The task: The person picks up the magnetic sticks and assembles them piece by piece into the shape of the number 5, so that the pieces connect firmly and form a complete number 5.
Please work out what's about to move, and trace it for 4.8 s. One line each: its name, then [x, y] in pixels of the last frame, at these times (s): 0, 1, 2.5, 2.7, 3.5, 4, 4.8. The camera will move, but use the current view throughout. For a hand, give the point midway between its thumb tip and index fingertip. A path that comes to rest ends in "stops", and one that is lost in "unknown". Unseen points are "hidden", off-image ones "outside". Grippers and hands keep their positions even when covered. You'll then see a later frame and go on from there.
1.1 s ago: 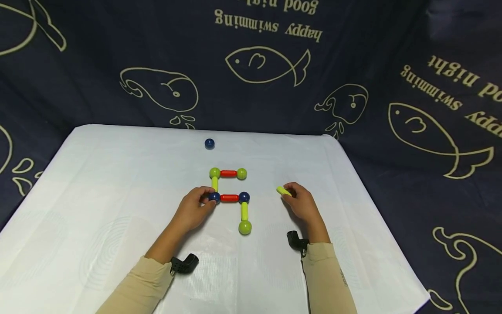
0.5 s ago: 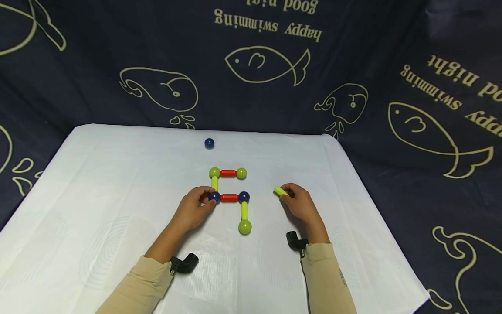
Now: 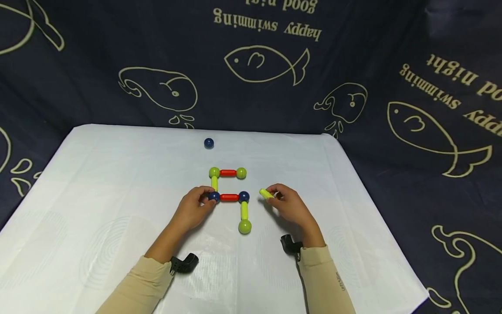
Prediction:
lime green magnetic stick: [267, 194] [241, 215] [230, 226] stops
left hand: [213, 197] [213, 197] [213, 197] [213, 197] [213, 197] [213, 198] [201, 161]
right hand: [268, 197] [240, 217] [241, 219] [244, 223] [244, 229] stops

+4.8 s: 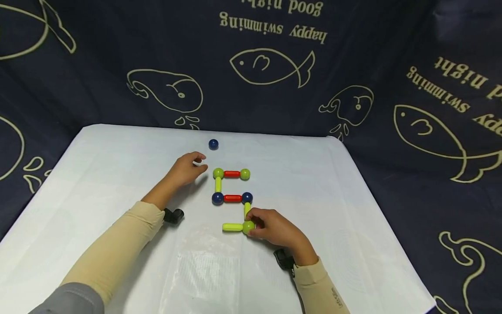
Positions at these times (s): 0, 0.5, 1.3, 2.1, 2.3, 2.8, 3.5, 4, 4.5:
dark blue magnetic ball: [213, 144] [213, 144] [214, 145] [209, 150] [207, 155] [204, 172] [207, 205] [213, 223] [216, 226]
left hand: [205, 162] [212, 147] [213, 144] [209, 148] [207, 153] [204, 172] [209, 207] [215, 225] [217, 228]

